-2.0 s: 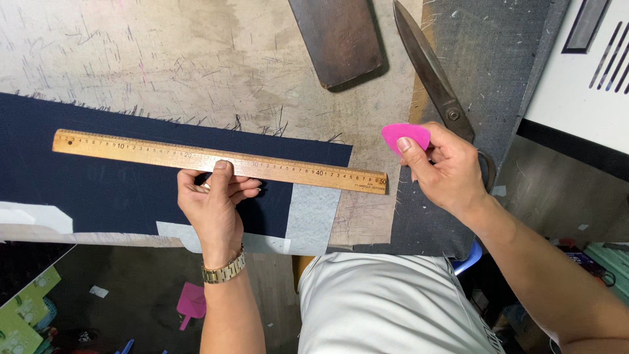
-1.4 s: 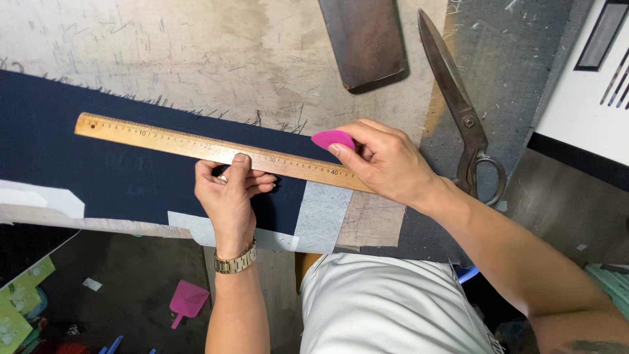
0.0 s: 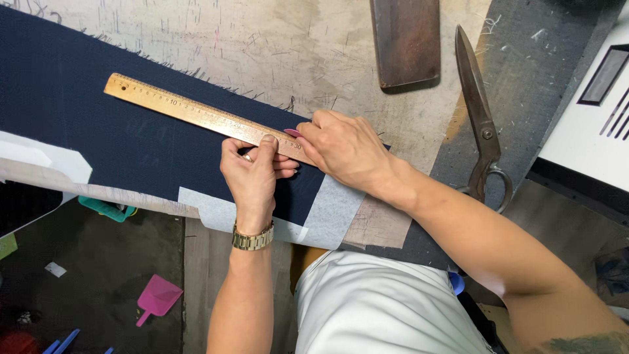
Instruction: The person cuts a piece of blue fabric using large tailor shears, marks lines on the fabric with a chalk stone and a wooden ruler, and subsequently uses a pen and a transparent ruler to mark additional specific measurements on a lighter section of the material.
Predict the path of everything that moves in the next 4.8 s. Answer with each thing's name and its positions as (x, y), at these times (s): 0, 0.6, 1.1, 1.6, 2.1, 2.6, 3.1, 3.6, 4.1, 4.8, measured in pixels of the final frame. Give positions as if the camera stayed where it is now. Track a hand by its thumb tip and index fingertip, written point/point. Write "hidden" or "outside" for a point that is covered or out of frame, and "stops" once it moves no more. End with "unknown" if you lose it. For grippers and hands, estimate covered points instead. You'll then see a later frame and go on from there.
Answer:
wooden ruler: (254, 135) (264, 140) (186, 117) (195, 112) (200, 116) (199, 116) (197, 114) (191, 111) (190, 109) (171, 101)
pink tailor's chalk: (297, 134) (432, 172) (370, 156) (341, 143) (335, 147) (328, 145) (307, 137) (307, 137) (282, 126) (234, 108)
left hand: (271, 137)/(257, 141) (266, 141)/(252, 146) (186, 117)/(169, 121) (194, 108)/(179, 112) (196, 111)/(182, 117) (195, 110)/(180, 115) (193, 109)/(178, 115) (185, 105)/(171, 111) (186, 104)/(170, 111) (172, 97)/(160, 106)
right hand: (299, 141)/(304, 136) (430, 184)/(425, 167) (372, 163)/(367, 156) (347, 147)/(341, 139) (343, 151)/(337, 144) (337, 149)/(331, 144) (318, 143)/(311, 134) (317, 141)/(312, 136) (291, 132)/(286, 125) (245, 113)/(242, 104)

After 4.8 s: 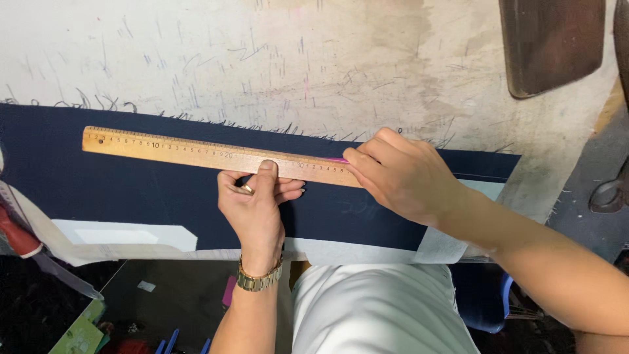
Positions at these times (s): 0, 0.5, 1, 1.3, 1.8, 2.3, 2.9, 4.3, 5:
wooden ruler: (265, 163) (241, 159) (239, 158) (234, 157) (205, 151) (202, 153) outside outside outside
pink tailor's chalk: (340, 160) (335, 160) (264, 149) (260, 147) (259, 145) (194, 139) outside (415, 17) (415, 17)
navy fabric piece with white interfacing: (236, 193) (236, 193) (236, 193) (236, 193) (236, 193) (236, 193) (236, 193) (80, 93) (241, 111)
left hand: (268, 161)/(254, 169) (243, 156)/(232, 165) (244, 156)/(231, 165) (238, 155)/(226, 164) (206, 148)/(194, 157) (207, 150)/(197, 157) outside unknown
right hand: (354, 163)/(348, 154) (350, 164)/(345, 159) (279, 154)/(279, 148) (276, 153)/(279, 148) (271, 155)/(266, 141) (217, 140)/(220, 140) outside (477, 188)/(475, 160) (368, 179)/(399, 147)

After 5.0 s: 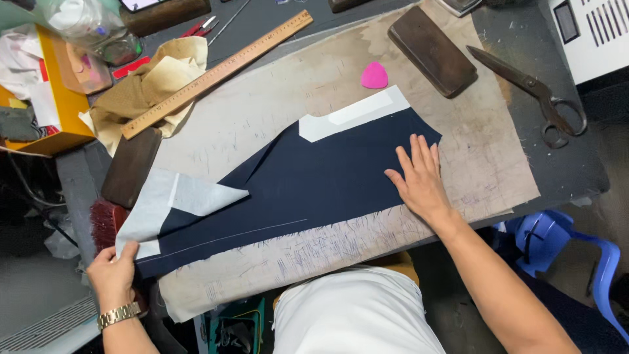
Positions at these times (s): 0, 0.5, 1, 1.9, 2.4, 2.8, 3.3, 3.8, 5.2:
wooden ruler: (218, 75) (218, 75) (218, 75) (312, 189) (382, 172) (409, 322) (362, 276) (359, 235) (361, 232)
pink tailor's chalk: (374, 76) (374, 76) (374, 76) (434, 61) (469, 85) (450, 117) (466, 153) (461, 175) (455, 177)
navy fabric piece with white interfacing: (290, 187) (297, 196) (298, 200) (275, 205) stops
left hand: (138, 242)/(131, 245) (173, 220)/(169, 215) (215, 125)/(214, 118) (321, 252)/(317, 241) (414, 252)/(409, 247) (359, 339)/(360, 336) (399, 270)/(392, 271) (391, 223)/(387, 231) (394, 222)/(391, 230)
right hand: (389, 172)/(399, 145) (372, 181)/(381, 159) (372, 146)/(379, 137) (423, 65)/(423, 66) (462, 94)/(458, 93) (443, 121)/(438, 122) (465, 162)/(458, 160) (461, 180)/(455, 179) (455, 182)/(449, 182)

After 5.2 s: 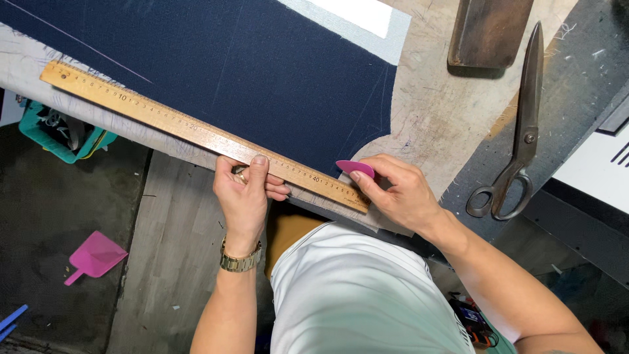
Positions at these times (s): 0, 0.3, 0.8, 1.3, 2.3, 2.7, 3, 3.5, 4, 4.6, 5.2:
wooden ruler: (207, 137) (208, 135) (206, 133) (207, 135) (206, 134) (213, 137) (212, 136) (212, 135) (210, 136) (210, 136) (189, 125)
pink tailor's chalk: (356, 169) (340, 172) (333, 177) (328, 173) (327, 175) (327, 174) (343, 171) (342, 175) (343, 171) (330, 174) (321, 170)
left hand: (260, 157)/(252, 162) (260, 156)/(252, 162) (259, 153)/(251, 160) (259, 154)/(253, 160) (253, 153)/(245, 158) (256, 155)/(246, 154) (255, 154)/(245, 154) (256, 152)/(245, 154) (255, 153)/(244, 155) (253, 150)/(244, 154) (234, 141)/(227, 144)
right hand: (353, 173)/(349, 166) (336, 177)/(334, 170) (336, 186)/(338, 179) (330, 181)/(325, 171) (328, 182)/(328, 174) (332, 181)/(329, 174) (339, 177)/(336, 170) (340, 181)/(335, 173) (340, 177)/(337, 170) (330, 180)/(327, 172) (322, 177)/(320, 169)

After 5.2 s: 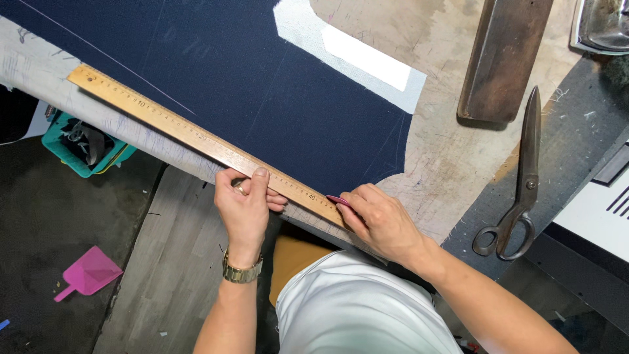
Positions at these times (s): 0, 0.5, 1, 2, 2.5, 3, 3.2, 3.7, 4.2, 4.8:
wooden ruler: (222, 152) (221, 149) (211, 144) (187, 129) (165, 116) (161, 112) (161, 113) (140, 93) (137, 92) (126, 82)
pink tailor's chalk: (338, 201) (329, 197) (306, 184) (269, 162) (266, 159) (252, 150) (236, 141) (236, 140) (219, 129) (207, 121)
left hand: (261, 169)/(252, 172) (260, 167)/(250, 170) (254, 164)/(245, 167) (233, 149)/(225, 154) (207, 137)/(202, 140) (205, 133)/(198, 138) (203, 132)/(197, 137) (177, 115)/(173, 119) (176, 114)/(172, 119) (162, 105)/(159, 110)
right hand: (339, 207)/(338, 200) (330, 202)/(328, 197) (307, 190)/(307, 183) (269, 167)/(270, 163) (265, 165)/(268, 160) (250, 157)/(253, 153) (236, 149)/(240, 144) (236, 147)/(239, 143) (216, 137)/(220, 133) (205, 128)/(211, 125)

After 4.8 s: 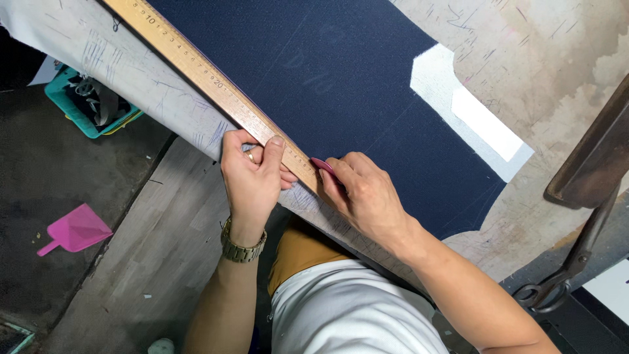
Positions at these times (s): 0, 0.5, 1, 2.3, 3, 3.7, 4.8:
wooden ruler: (234, 101) (232, 99) (186, 114) outside outside stops
pink tailor's chalk: (322, 165) (304, 145) (441, 122) hidden hidden hidden hidden
navy fabric piece with white interfacing: (320, 81) (320, 81) (320, 81) (320, 81) (311, 64) (550, 249) (346, 73)
left hand: (276, 138)/(265, 138) (273, 135)/(263, 136) (214, 154)/(203, 144) outside outside outside outside
right hand: (321, 174)/(325, 168) (300, 153)/(304, 149) (427, 130)/(431, 120) outside (511, 128)/(522, 135) (514, 288)/(573, 269) (424, 187)/(462, 177)

